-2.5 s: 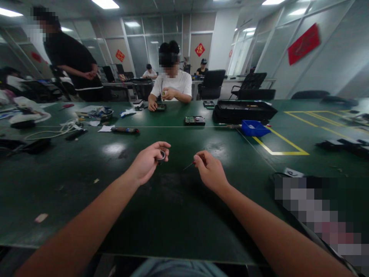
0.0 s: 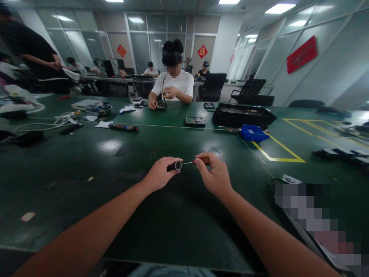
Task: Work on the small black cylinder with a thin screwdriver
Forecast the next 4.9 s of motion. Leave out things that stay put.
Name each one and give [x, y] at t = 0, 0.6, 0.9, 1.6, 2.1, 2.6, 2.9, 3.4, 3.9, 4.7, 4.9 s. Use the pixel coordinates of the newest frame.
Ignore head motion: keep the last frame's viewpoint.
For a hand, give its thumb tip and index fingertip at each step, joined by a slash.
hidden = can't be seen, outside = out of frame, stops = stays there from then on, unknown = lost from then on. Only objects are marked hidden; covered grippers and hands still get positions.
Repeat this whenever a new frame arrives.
right hand: [196, 160]/[196, 160] [204, 153]/[199, 155] [206, 152]/[202, 156] [203, 154]/[200, 155] [197, 156]/[198, 163] [196, 160]/[193, 163] [197, 160]/[197, 155] [203, 152]/[201, 157] [195, 159]/[195, 159] [194, 160]/[193, 160] [198, 157]/[196, 159]

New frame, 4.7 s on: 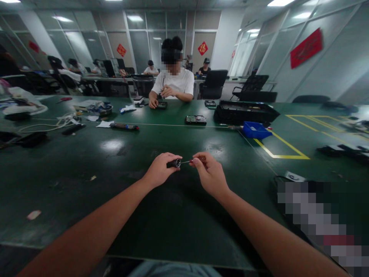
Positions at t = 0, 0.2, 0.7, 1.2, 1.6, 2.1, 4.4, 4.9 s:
small black cylinder: [175, 164] [175, 163] [175, 165] [175, 161] [180, 175] [181, 177] hidden hidden
left hand: [178, 168]/[182, 158] [179, 168]/[183, 158] [178, 170]/[182, 160] [179, 165]/[181, 155] [186, 178]/[190, 172] [186, 180]/[186, 176] unknown
right hand: [195, 158]/[193, 158] [199, 155]/[197, 157] [200, 156]/[199, 157] [201, 155]/[200, 158] [201, 154]/[200, 157] [201, 155]/[199, 157] [198, 156]/[195, 159] [197, 156]/[195, 159]

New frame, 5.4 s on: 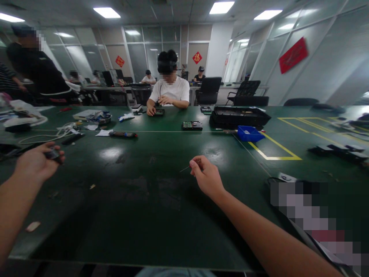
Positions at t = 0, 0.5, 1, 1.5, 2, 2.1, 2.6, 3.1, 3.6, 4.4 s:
small black cylinder: [53, 155] [136, 152] [176, 170] [172, 166] [172, 168] stops
left hand: [60, 151]/[61, 146] [138, 150]/[140, 140] [177, 174]/[182, 167] [174, 170]/[178, 161] [175, 171]/[179, 162] stops
right hand: [192, 161]/[191, 164] [192, 162]/[191, 161] [189, 162]/[193, 167] [193, 161]/[192, 159] [191, 160]/[196, 171] [190, 161]/[198, 173] [189, 168]/[188, 164] [191, 163]/[188, 165] [192, 161]/[191, 160] [200, 155]/[197, 158]

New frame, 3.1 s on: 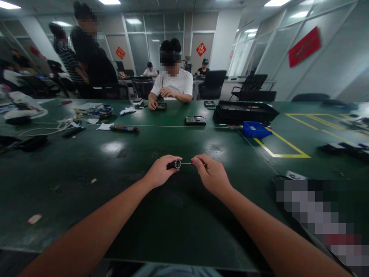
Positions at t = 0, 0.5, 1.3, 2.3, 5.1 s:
small black cylinder: [175, 165] [175, 164] [176, 165] [169, 160] hidden
left hand: [178, 168]/[183, 159] [178, 168]/[182, 158] [179, 169]/[183, 159] [177, 161]/[175, 157] unknown
right hand: [195, 159]/[192, 161] [196, 157]/[196, 156] [205, 151]/[201, 154] [202, 152]/[200, 158] [199, 154]/[197, 160]

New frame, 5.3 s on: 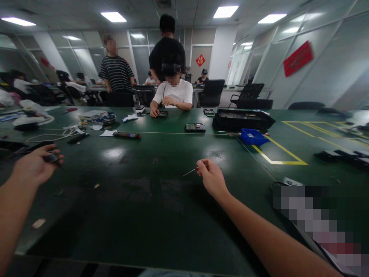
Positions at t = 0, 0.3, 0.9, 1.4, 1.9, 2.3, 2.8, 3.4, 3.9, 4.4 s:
small black cylinder: [52, 158] [106, 151] [181, 172] [176, 170] stops
left hand: [63, 154]/[62, 147] [109, 146]/[111, 139] [181, 178]/[187, 166] [178, 175]/[183, 166] stops
right hand: [199, 161]/[197, 166] [199, 161]/[198, 166] [198, 161]/[196, 166] [201, 159]/[198, 164] [200, 160]/[197, 161] [197, 160]/[201, 177] [193, 166]/[196, 170] [196, 164]/[195, 162] [205, 156]/[202, 162] [198, 161]/[196, 164]

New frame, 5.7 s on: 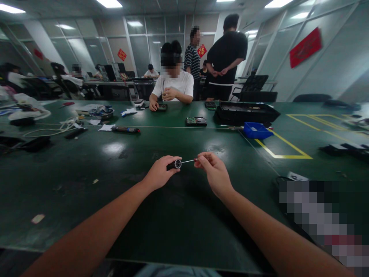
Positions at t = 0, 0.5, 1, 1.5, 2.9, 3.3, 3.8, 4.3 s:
small black cylinder: [175, 165] [176, 164] [177, 165] [175, 165] [172, 159] [181, 174] [182, 173] [157, 156]
left hand: [179, 169]/[183, 159] [179, 169]/[183, 159] [180, 170]/[183, 160] [180, 170]/[183, 160] [176, 163]/[177, 152] [187, 175]/[190, 170] [185, 178]/[184, 175] [159, 146]/[163, 148]
right hand: [200, 156]/[199, 157] [205, 152]/[202, 155] [196, 157]/[202, 167] [195, 161]/[194, 164] [204, 152]/[202, 151] [202, 155]/[199, 154] stops

